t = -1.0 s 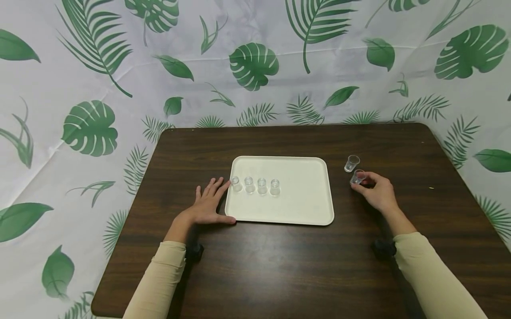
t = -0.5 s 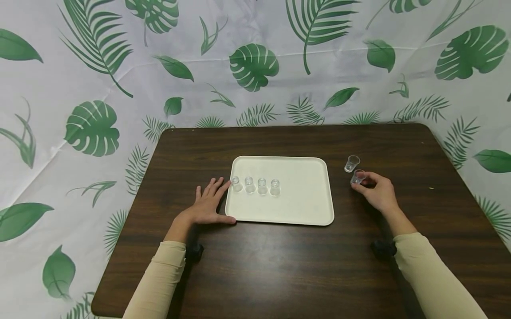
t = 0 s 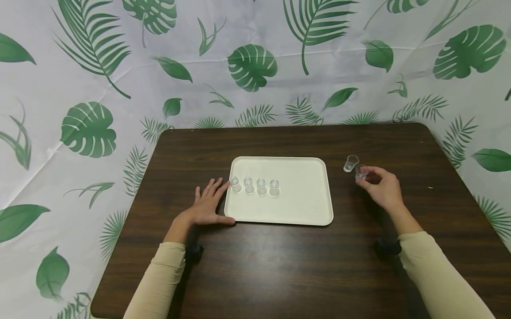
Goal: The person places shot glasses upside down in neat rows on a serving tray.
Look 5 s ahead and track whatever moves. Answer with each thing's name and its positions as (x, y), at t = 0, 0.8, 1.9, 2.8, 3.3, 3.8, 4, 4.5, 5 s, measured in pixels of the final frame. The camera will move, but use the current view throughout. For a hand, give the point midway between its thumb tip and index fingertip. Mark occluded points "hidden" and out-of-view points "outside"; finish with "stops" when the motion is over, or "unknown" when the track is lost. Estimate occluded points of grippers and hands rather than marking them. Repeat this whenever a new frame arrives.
clear shot glass: (361, 174) (333, 170) (290, 189) stops
right hand: (362, 175) (336, 171) (297, 186) (289, 193) (289, 195) (292, 192) (297, 185) (332, 163) (352, 160)

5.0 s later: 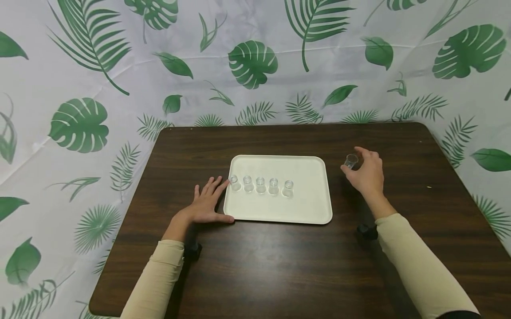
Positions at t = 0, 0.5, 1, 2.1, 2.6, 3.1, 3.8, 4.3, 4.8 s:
clear shot glass: (350, 162) (350, 162) (349, 162) (353, 160) (348, 155) (333, 161) (307, 182) (302, 188) (302, 189)
right hand: (352, 157) (352, 162) (351, 164) (354, 161) (351, 157) (336, 162) (314, 180) (310, 188) (307, 190)

